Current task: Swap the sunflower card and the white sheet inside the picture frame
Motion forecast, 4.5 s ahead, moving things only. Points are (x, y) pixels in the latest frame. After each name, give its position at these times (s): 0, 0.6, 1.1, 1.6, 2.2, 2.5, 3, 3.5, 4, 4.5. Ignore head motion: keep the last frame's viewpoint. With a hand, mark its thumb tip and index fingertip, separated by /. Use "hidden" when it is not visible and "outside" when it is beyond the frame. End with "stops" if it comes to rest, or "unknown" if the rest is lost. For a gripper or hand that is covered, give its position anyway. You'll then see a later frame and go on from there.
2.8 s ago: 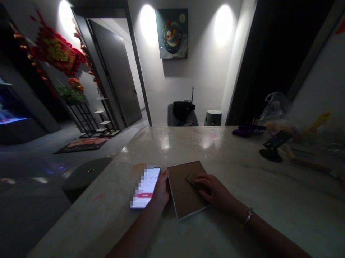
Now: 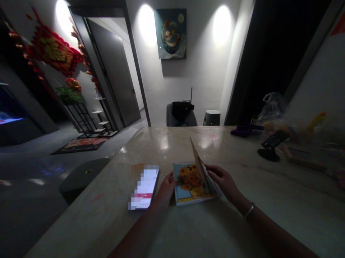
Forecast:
brown backing board with stand: (200, 166) (226, 161) (222, 162) stops
sunflower card with white back: (190, 182) (190, 182) (190, 182) (190, 182) (190, 182) (190, 182) (190, 179) (190, 178) (188, 176) (198, 166)
right hand: (208, 172)/(205, 167) (223, 166)/(218, 166) (228, 170)/(230, 167) (236, 167)/(239, 163) (210, 175)/(205, 173) (209, 180)/(204, 176) (206, 182)/(201, 175) (201, 190)/(199, 176) (199, 187)/(195, 174) (213, 169)/(206, 168)

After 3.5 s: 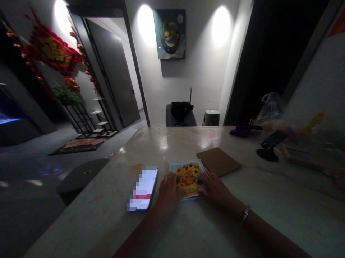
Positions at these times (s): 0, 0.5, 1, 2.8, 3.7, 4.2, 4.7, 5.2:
sunflower card with white back: (188, 178) (187, 177) (196, 167) (188, 179) stops
left hand: (183, 188)/(176, 175) (181, 184)/(178, 174) (178, 179)/(174, 168) (171, 181)/(172, 168) (175, 186)/(176, 177) (182, 190)/(178, 178) stops
right hand: (199, 190)/(197, 176) (197, 187)/(193, 175) (211, 170)/(204, 169) (204, 178)/(199, 173) (207, 181)/(203, 176) (206, 180)/(203, 176) (208, 184)/(205, 176) (229, 165)/(233, 160)

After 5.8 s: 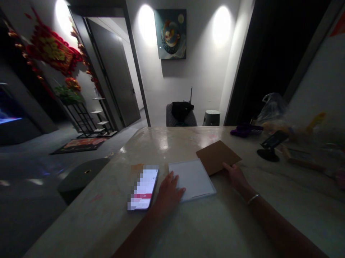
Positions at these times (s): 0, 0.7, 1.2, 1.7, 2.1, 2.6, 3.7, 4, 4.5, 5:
brown backing board with stand: (218, 157) (194, 173) (193, 176) (189, 177) (189, 178) stops
left hand: (182, 189)/(178, 178) (176, 185)/(177, 174) (173, 182)/(171, 174) (175, 183)/(173, 175) (174, 183)/(173, 175) (173, 182)/(175, 175) (175, 180)/(175, 173) (176, 179)/(174, 172) stops
right hand: (224, 162)/(222, 162) (203, 190)/(196, 179) (206, 181)/(205, 167) (204, 182)/(202, 173) (204, 183)/(202, 173) (203, 184)/(201, 175) (201, 184)/(200, 176) (201, 184)/(199, 177) (202, 185)/(199, 178) (203, 186)/(200, 179)

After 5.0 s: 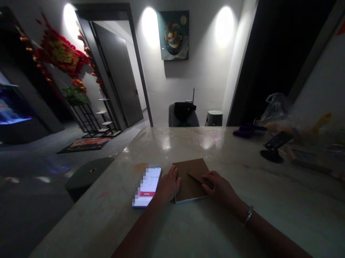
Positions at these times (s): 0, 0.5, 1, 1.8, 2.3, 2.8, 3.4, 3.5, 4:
left hand: (180, 178)/(177, 169) (180, 175)/(178, 166) (179, 175)/(176, 167) (181, 189)/(175, 171) (183, 189)/(176, 171) (183, 184)/(176, 171) stops
right hand: (204, 185)/(202, 177) (204, 183)/(202, 176) (203, 183)/(200, 176) (201, 188)/(199, 170) (199, 179)/(198, 171) (197, 177)/(197, 167) (196, 170)/(196, 161) (196, 169)/(196, 160) (193, 167)/(194, 164)

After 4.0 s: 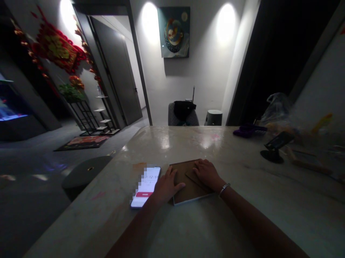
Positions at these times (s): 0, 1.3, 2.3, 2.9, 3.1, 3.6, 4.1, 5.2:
brown backing board with stand: (190, 181) (191, 179) (192, 179) (193, 179) (193, 180) (193, 180) (193, 180) (197, 185)
white picture frame: (190, 182) (191, 180) (192, 180) (193, 181) (193, 181) (193, 181) (193, 181) (197, 186)
left hand: (184, 184)/(176, 170) (186, 186)/(177, 169) (188, 198)/(180, 172) (181, 180)/(179, 172) (179, 179)/(179, 172) (181, 178)/(179, 172) (184, 175)/(179, 170) (182, 177)/(185, 165)
right hand: (194, 168)/(195, 165) (212, 179)/(203, 170) (209, 188)/(203, 171) (212, 178)/(205, 170) (213, 173)/(207, 170) (207, 182)/(203, 174) (205, 182)/(200, 173) (215, 176)/(209, 164)

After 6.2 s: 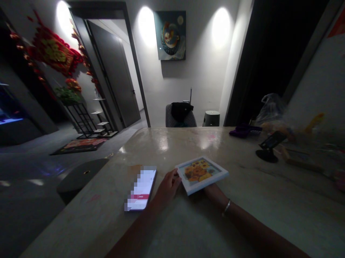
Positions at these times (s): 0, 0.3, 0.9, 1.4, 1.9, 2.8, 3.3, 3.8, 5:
brown backing board with stand: hidden hidden hidden hidden hidden hidden (189, 177) (189, 179) (189, 194)
white picture frame: (200, 174) (195, 174) (192, 181) (191, 182) (191, 182) (191, 171) (186, 177) (189, 181) (189, 195)
sunflower card with white back: (199, 172) (195, 172) (191, 180) (190, 181) (191, 181) (189, 169) hidden hidden hidden
left hand: (179, 177)/(178, 170) (178, 180)/(176, 168) (173, 184)/(174, 173) (170, 170)/(174, 183) (172, 169)/(176, 181) (188, 184)/(180, 170) (178, 175)/(187, 172) (176, 175)/(176, 168) (168, 170)/(170, 167)
right hand: (197, 178)/(193, 172) (193, 187)/(190, 184) (211, 173)/(210, 176) (217, 165)/(213, 183) (212, 165)/(210, 178) (223, 159)/(210, 156) (199, 182)/(191, 174) (196, 188)/(193, 173) (200, 199)/(192, 187)

